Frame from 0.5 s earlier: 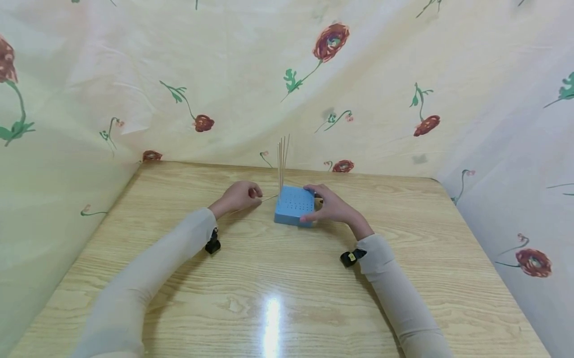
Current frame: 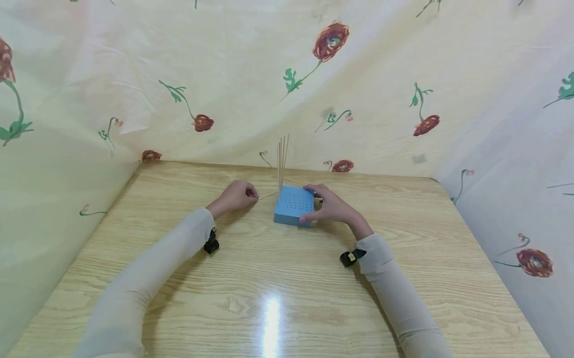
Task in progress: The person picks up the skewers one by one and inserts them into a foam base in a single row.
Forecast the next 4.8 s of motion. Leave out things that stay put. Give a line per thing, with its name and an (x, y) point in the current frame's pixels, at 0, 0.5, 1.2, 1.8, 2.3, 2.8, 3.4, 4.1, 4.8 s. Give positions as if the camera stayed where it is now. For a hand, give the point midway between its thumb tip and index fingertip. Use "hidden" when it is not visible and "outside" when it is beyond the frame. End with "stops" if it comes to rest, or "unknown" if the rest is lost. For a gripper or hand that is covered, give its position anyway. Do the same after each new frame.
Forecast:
thin wooden skewer: (257, 200) (253, 201) (251, 205) (250, 203) (249, 203) (242, 202) (242, 193) (251, 179) (263, 171)
left hand: (266, 200) (258, 204) (253, 211) (254, 207) (257, 204) (255, 200) (256, 193) (261, 182) (274, 176)

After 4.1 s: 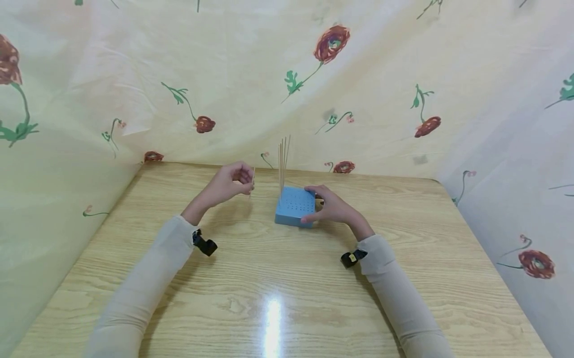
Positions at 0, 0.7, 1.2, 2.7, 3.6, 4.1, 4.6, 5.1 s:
thin wooden skewer: (253, 180) (264, 172) (272, 168) (279, 173) stops
left hand: (263, 183) (275, 178) (284, 177) (289, 181) stops

